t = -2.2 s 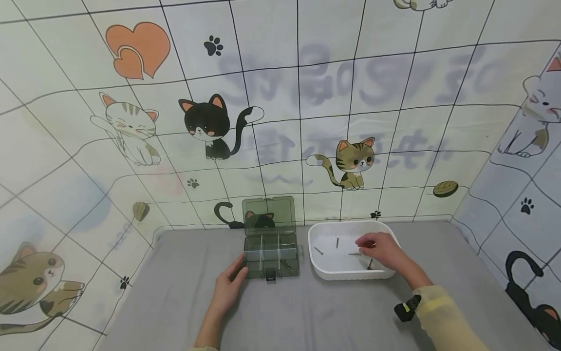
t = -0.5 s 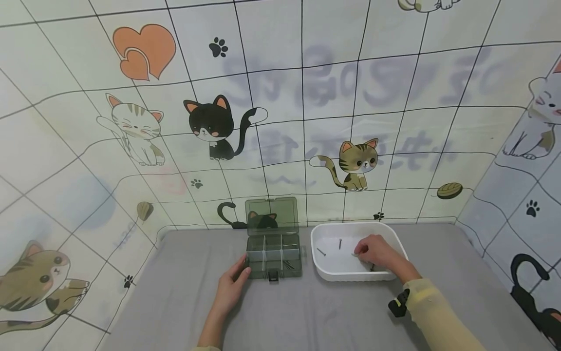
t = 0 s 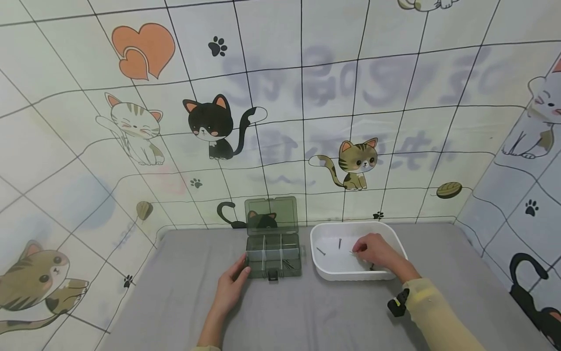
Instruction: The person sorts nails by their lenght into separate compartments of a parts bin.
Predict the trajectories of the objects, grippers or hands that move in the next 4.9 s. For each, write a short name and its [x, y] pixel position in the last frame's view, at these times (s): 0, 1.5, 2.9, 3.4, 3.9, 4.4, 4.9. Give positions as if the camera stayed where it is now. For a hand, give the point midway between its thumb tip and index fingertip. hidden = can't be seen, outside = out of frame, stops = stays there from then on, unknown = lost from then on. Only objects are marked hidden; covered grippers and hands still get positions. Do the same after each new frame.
thin metal nail: [354, 253] [310, 245] hidden hidden hidden hidden hidden
right hand: [360, 256] [319, 249] [284, 252] [304, 249] [337, 246] [369, 252] [375, 258]

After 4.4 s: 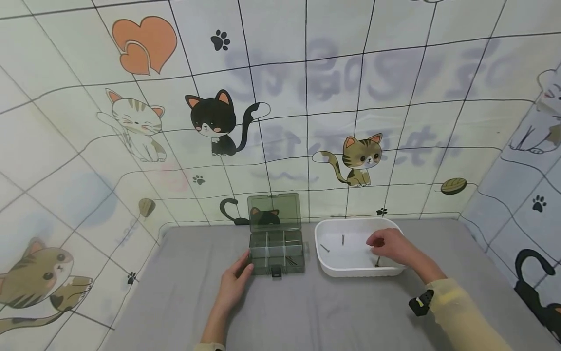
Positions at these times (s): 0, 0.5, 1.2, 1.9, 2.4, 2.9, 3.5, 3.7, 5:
dark metal nail: [378, 261] [378, 261] [370, 258] [360, 254] [351, 250] [335, 244] [309, 244] [301, 245] hidden
right hand: [373, 249] [378, 255] [377, 259] [366, 256] [358, 254] [343, 247] [318, 246] [310, 249] [289, 248]

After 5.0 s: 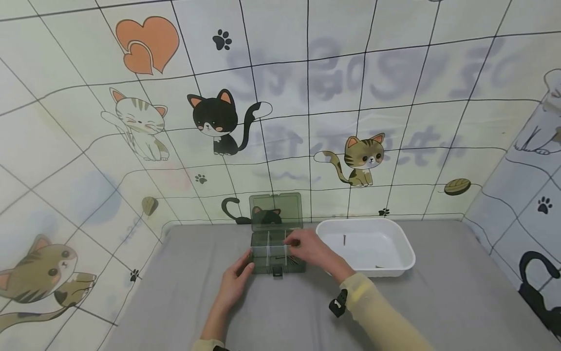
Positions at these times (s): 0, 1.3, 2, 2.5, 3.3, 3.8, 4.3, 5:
dark metal nail: [345, 239] [345, 239] [345, 239] [346, 241] [345, 245] [346, 245] [335, 240] [299, 241]
right hand: [290, 247] [344, 239] [348, 240] [352, 240] [352, 247] [352, 247] [341, 241] [306, 242]

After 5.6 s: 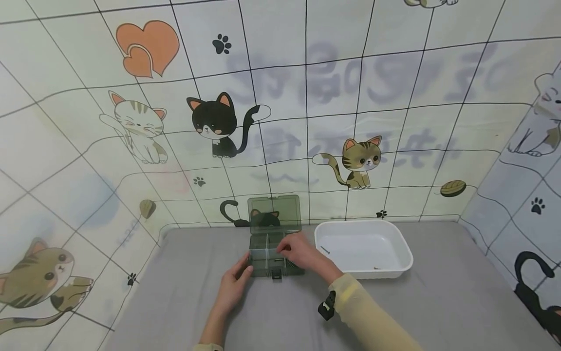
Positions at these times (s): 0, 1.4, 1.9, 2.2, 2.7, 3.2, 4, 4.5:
dark metal nail: [325, 250] [325, 250] [325, 250] [325, 250] [324, 248] [326, 249] [329, 241] [311, 238]
right hand: [283, 252] [308, 237] [326, 240] [329, 247] [329, 250] [330, 253] [333, 244] [317, 240]

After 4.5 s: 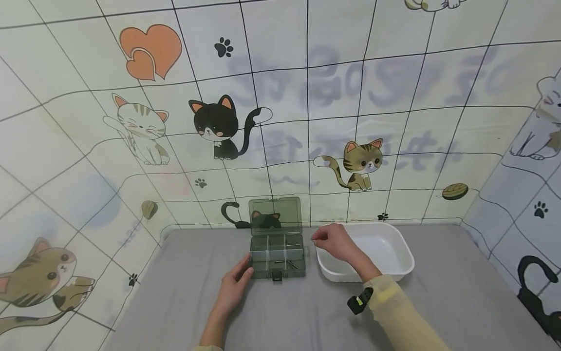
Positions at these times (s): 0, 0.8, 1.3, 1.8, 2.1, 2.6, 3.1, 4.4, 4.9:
dark metal nail: [312, 240] [280, 251] [273, 251] [273, 253] [274, 254] hidden hidden hidden hidden
right hand: [317, 242] [286, 254] [278, 254] [277, 255] [279, 254] [281, 254] [287, 251] [348, 273] [349, 273]

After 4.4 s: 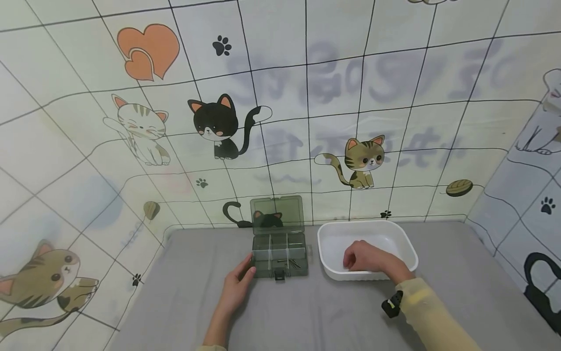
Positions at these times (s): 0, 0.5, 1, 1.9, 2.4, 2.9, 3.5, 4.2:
small metal nail: hidden hidden hidden [343, 261] [332, 256] [308, 255] [289, 249] hidden
right hand: [351, 272] [352, 272] [354, 272] [349, 263] [338, 259] [313, 258] [293, 252] [298, 248]

